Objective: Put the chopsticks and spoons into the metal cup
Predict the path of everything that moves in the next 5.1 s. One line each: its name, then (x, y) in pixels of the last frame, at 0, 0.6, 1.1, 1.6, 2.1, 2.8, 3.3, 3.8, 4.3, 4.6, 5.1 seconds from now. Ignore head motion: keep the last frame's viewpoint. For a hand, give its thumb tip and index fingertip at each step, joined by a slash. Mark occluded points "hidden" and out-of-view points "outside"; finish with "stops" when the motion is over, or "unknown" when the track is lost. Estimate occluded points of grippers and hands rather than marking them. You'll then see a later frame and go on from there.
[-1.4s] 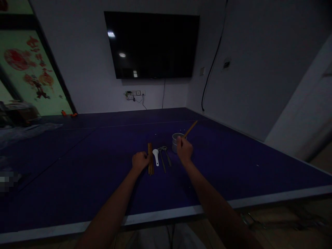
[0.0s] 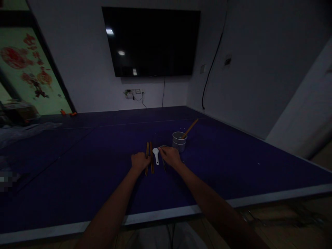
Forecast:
pair of wooden chopsticks: (190, 128) (190, 128) (190, 128) (190, 128) (190, 128) (190, 128) (192, 129) (190, 127) (184, 127) (178, 127) (178, 127)
pair of wooden chopsticks: (147, 158) (146, 158) (146, 158) (158, 151) (187, 133) (193, 128) (194, 128) (192, 128) (187, 127) (182, 127) (182, 127)
left hand: (150, 157)/(144, 159) (149, 158)/(145, 160) (148, 157)/(145, 159) (158, 157)/(155, 158) (159, 155)/(156, 154) (153, 151)/(151, 153) (153, 152)/(151, 153) (154, 152)/(151, 153) (153, 152)/(151, 154) (153, 152)/(151, 154) (153, 156)/(150, 159)
right hand: (159, 149)/(161, 154) (158, 149)/(160, 154) (159, 149)/(160, 153) (160, 145)/(161, 153) (190, 132)/(183, 135) (188, 131)/(187, 136) (186, 132)/(186, 138) (183, 134)/(186, 137) (187, 136)/(186, 133) stops

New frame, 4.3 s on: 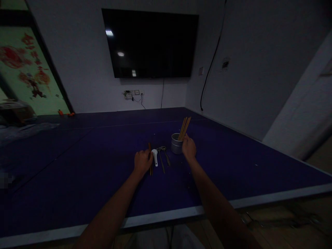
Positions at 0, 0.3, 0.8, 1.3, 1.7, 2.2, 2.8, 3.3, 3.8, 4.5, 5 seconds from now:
pair of wooden chopsticks: (151, 159) (151, 159) (151, 159) (151, 158) (150, 155) (148, 153) (147, 154) (147, 155) (147, 157) (160, 150) (213, 128)
left hand: (152, 154)/(150, 155) (152, 153)/(150, 155) (152, 158)/(149, 161) (153, 161)/(149, 162) (151, 160)/(146, 161) (148, 160)/(147, 161) (147, 159)/(146, 162) (147, 159)/(146, 161) (148, 159)/(145, 161) (160, 156)/(160, 160) (154, 153)/(153, 156)
right hand: (186, 137)/(185, 135) (187, 137)/(187, 136) (186, 138)/(186, 136) (187, 137)/(184, 134) (170, 144)/(166, 142) (164, 149)/(161, 146) (163, 149)/(160, 147) (162, 150)/(158, 148) (162, 150)/(158, 148) (160, 144)/(157, 149) (206, 129)/(198, 132)

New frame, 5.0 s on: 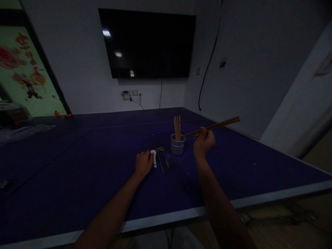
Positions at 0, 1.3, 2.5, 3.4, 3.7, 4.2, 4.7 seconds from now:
white soup spoon: (154, 156) (154, 156) (154, 155) (150, 154) (151, 148) (161, 146) (187, 135)
pair of wooden chopsticks: (212, 127) (185, 127) hidden hidden hidden hidden hidden
left hand: (153, 154)/(152, 157) (152, 155)/(151, 159) (157, 161)/(152, 165) (152, 160)/(148, 163) (152, 157)/(150, 160) (155, 155)/(154, 157) (158, 157)/(156, 158)
right hand: (204, 129)/(197, 131) (182, 134)/(182, 133) (166, 144)/(167, 149) (156, 156)/(157, 158) (156, 157)/(150, 149) (160, 150)/(155, 147) (188, 135)/(187, 133)

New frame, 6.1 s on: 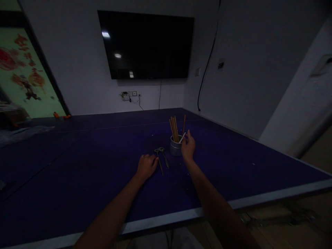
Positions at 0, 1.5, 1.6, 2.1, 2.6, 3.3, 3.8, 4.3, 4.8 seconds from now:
metal spoon: (160, 163) hidden (156, 155) (149, 153) (156, 156) (173, 136) (185, 136) hidden hidden
right hand: (184, 138)/(187, 130) (161, 151)/(156, 146) (161, 152)/(156, 147) (161, 152)/(156, 148) (156, 159)/(151, 148) (177, 143)/(171, 139) (185, 137)/(181, 137) (181, 138)/(184, 136) (162, 148)/(163, 149)

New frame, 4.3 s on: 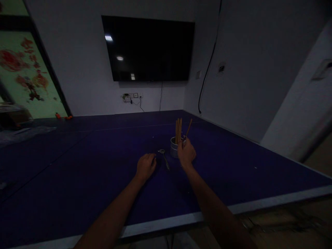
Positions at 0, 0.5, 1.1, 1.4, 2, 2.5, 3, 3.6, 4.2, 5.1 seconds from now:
metal cup: (176, 147) (176, 147) (176, 147) (176, 147) (176, 147) (176, 147) (176, 147) (176, 147) (179, 143) (187, 142)
metal spoon: (165, 158) (163, 156) (162, 154) (162, 147) (161, 143) (166, 143) (179, 141) (180, 136) hidden hidden
left hand: (155, 159)/(156, 157) (155, 160)/(156, 160) (156, 161)/(157, 162) (160, 162)/(157, 163) (156, 158)/(155, 161) (159, 163)/(159, 159) (160, 163)/(160, 156) (160, 162)/(160, 156) (157, 159)/(154, 165) (157, 160)/(154, 165)
right hand: (181, 140)/(184, 138) (162, 150)/(163, 151) (164, 157)/(165, 159) (162, 151)/(162, 153) (164, 147)/(162, 145) (165, 149)/(161, 143) (178, 141)/(176, 138) (178, 141)/(180, 134) (173, 144)/(173, 144) (180, 142)/(196, 137)

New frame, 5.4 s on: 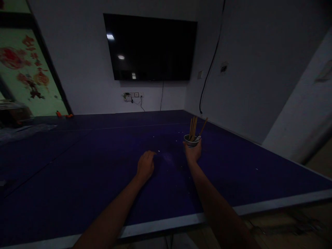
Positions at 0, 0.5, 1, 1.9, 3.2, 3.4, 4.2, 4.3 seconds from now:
metal cup: (192, 142) (192, 144) (192, 144) (192, 144) (156, 149) (147, 148) (114, 143) (114, 143)
left hand: (151, 159)/(157, 156) (149, 164)/(154, 167) (148, 160)/(153, 161) (146, 155)/(149, 161) (160, 162)/(148, 144) (151, 155)/(142, 143) (122, 146)/(111, 143) (122, 146)/(110, 142)
right hand: (184, 142)/(201, 138) (184, 141)/(207, 138) (163, 156)/(156, 154) (163, 158)/(160, 161) (161, 152)/(155, 144) (154, 156)/(147, 146) (153, 160)/(147, 158) (153, 161)/(147, 159)

